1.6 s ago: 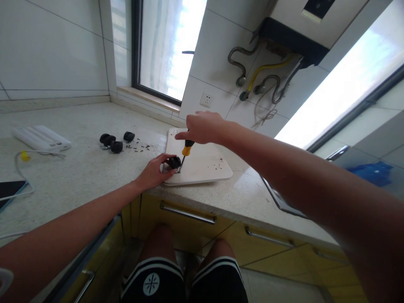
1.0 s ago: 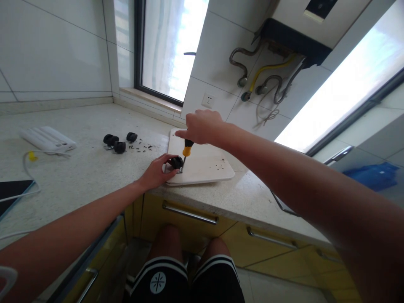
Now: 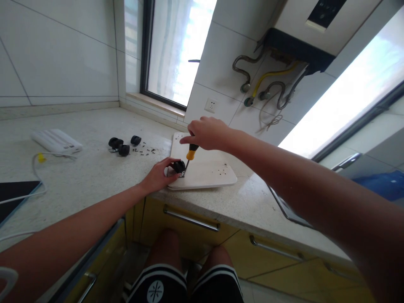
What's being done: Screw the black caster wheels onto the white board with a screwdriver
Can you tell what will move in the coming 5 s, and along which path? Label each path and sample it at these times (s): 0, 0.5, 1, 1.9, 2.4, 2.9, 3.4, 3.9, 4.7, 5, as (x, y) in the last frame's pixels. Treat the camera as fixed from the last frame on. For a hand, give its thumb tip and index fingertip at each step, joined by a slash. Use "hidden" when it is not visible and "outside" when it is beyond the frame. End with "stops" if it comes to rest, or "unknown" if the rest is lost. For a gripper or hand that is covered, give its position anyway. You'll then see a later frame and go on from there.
left hand: (181, 173)/(181, 161) (180, 174)/(181, 161) (179, 174)/(180, 162) (180, 174)/(180, 161) (181, 174)/(180, 161) (174, 162)/(176, 155) (148, 159)/(148, 160) (153, 155)/(157, 154) (175, 174)/(177, 170) (178, 177)/(177, 173)
right hand: (181, 141)/(191, 138) (182, 150)/(191, 140) (177, 149)/(189, 140) (185, 146)/(194, 135) (188, 146)/(197, 138) (190, 143)/(198, 135) stops

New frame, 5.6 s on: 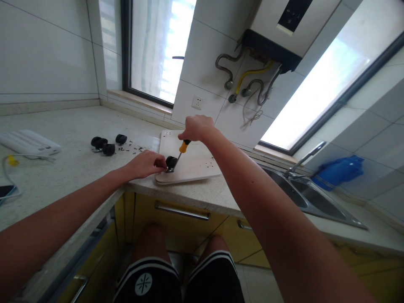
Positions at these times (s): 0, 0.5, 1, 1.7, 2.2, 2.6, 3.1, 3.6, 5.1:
yellow and black screwdriver: (184, 147) (184, 147) (183, 147) (184, 147) (182, 147) (180, 147) (176, 145) (168, 149) (170, 150)
left hand: (165, 170)/(165, 170) (162, 170)/(165, 172) (167, 170)/(165, 170) (170, 172)/(165, 174) (168, 172)/(162, 177) (166, 165)/(170, 155) stops

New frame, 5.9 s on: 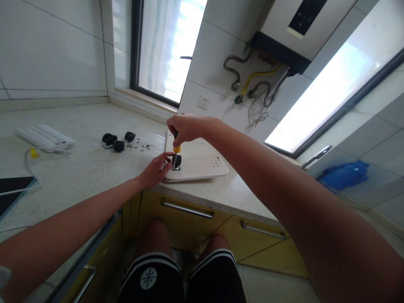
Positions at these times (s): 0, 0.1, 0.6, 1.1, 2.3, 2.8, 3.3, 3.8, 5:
yellow and black screwdriver: (177, 148) (176, 149) (178, 151) (181, 151) stops
right hand: (175, 148)/(173, 136) (177, 150)/(174, 136) (174, 151)/(177, 138) (176, 149)/(183, 142) (183, 143)/(192, 139) (181, 146)/(188, 140) stops

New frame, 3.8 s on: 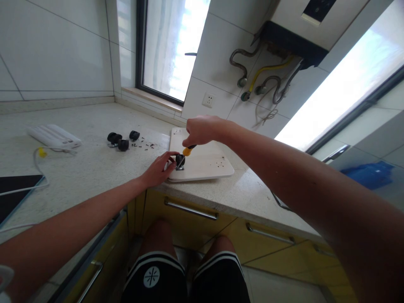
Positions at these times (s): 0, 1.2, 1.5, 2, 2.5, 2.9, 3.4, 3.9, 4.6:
right hand: (185, 146)/(191, 140) (184, 147)/(191, 139) (184, 148)/(190, 140) (185, 148)/(191, 141) (184, 151)/(181, 138) (174, 138)/(183, 133) (176, 134)/(183, 130) (175, 128)/(184, 128) (173, 132)/(183, 128)

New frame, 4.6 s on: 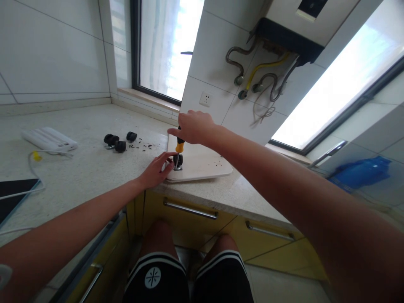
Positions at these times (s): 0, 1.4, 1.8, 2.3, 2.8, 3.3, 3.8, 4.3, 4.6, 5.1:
yellow and black screwdriver: (180, 147) (182, 141) (184, 139) (184, 136) (186, 138) (184, 138) (184, 138) (194, 137) (193, 138) (190, 138)
right hand: (169, 132)/(179, 128) (173, 131)/(174, 127) (181, 135)/(175, 126) (182, 138)/(175, 123) (182, 138)/(180, 126) (185, 137)/(178, 125) (184, 140)/(178, 126) (191, 132)/(195, 129) (189, 135)/(192, 130) (193, 134)/(184, 124)

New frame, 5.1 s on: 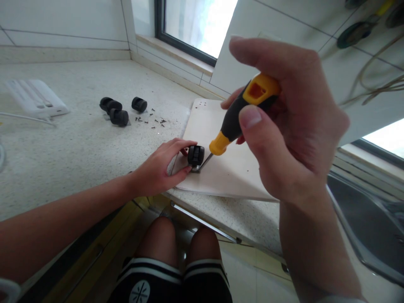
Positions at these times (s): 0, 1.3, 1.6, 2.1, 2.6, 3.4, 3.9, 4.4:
yellow and black screwdriver: (232, 126) (234, 129) (232, 130) (227, 124) (232, 126) (216, 129) (205, 130) hidden
right hand: (249, 111)/(222, 64) (240, 116)/(231, 75) (232, 113)/(230, 85) (245, 114)/(224, 60) unknown

